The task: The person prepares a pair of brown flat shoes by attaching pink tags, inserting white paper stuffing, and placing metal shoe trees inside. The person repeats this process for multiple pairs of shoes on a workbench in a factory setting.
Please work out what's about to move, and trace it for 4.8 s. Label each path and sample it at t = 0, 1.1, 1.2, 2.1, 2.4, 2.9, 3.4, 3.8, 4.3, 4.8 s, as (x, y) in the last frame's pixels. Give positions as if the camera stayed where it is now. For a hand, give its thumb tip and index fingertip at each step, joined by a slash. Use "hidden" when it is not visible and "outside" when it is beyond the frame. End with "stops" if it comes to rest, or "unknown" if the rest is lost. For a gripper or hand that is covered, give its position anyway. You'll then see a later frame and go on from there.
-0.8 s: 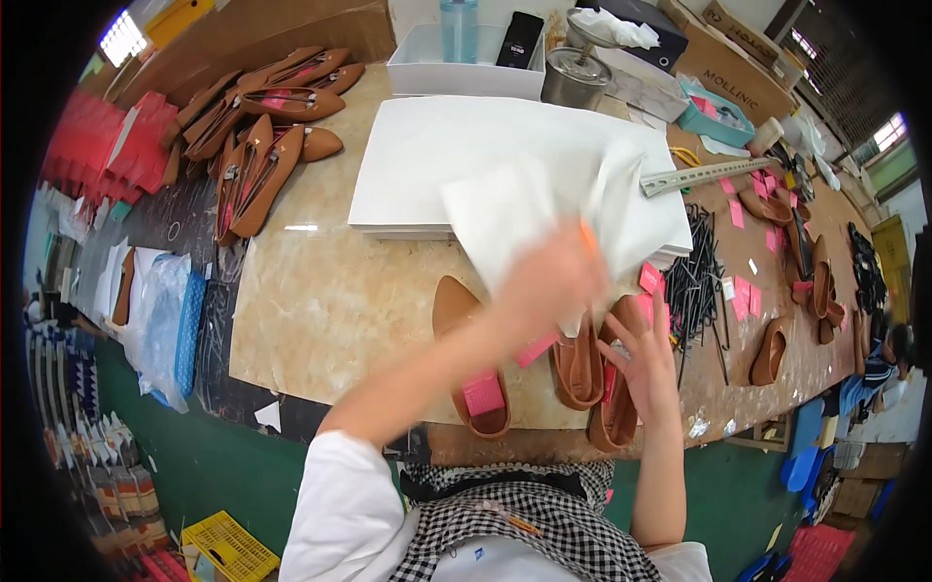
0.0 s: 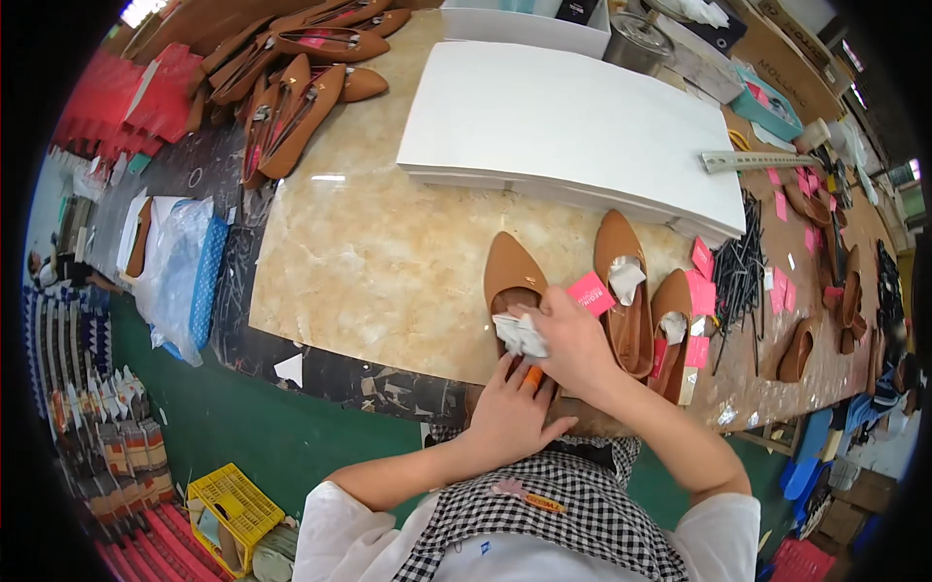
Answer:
brown flat shoe: (517, 308) (546, 287) (556, 283) (550, 263) (557, 269) (448, 283) (406, 274) stops
brown flat shoe: (623, 295) (623, 295) (623, 295) (623, 295) (623, 295) (623, 295) (624, 300) (604, 272) (582, 279) (556, 296)
white stuffing paper: (520, 333) (545, 259) (559, 251) (556, 227) (560, 240) (457, 245) (420, 251) stops
black shoe tree rod: hidden hidden hidden (619, 302) (599, 288) (448, 305) (387, 286) stops
black shoe tree rod: hidden hidden hidden hidden hidden hidden (745, 320) (631, 316) (583, 303) (550, 296)
left hand: (570, 414)/(548, 375) (516, 335)/(548, 320) (510, 322)/(558, 315) (492, 287)/(543, 278) (515, 315)/(543, 274) (433, 294)/(436, 293) (591, 316)/(576, 278) (584, 305)/(586, 277) (565, 331)/(563, 292) (522, 322)/(536, 298)
right hand: (542, 327)/(531, 307) (676, 295)/(700, 255) (728, 332)/(748, 310) (629, 365)/(629, 326) (604, 340)/(596, 310) (704, 298)/(702, 286) (741, 351)/(747, 327) (657, 395)/(661, 356) (623, 361)/(612, 332) (587, 346)/(590, 325)

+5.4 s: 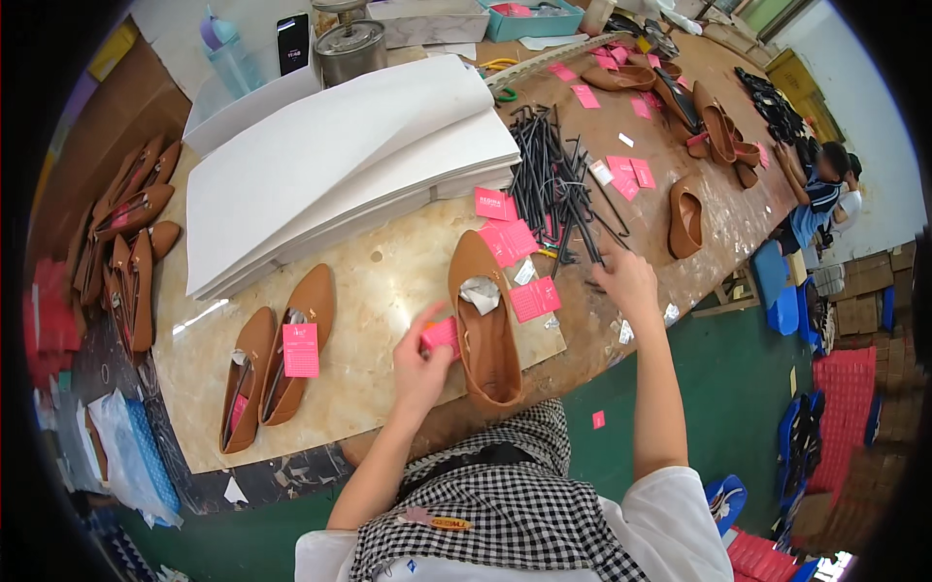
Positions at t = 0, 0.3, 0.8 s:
brown flat shoe: (484, 317) (473, 330) (366, 316)
black shoe tree rod: (588, 240) (605, 254) (428, 331)
left hand: (463, 338)/(434, 293) (447, 344)/(425, 297) (379, 328)/(399, 310)
right hand: (596, 263)/(606, 262) (625, 288)/(631, 283) (466, 391)/(449, 353)

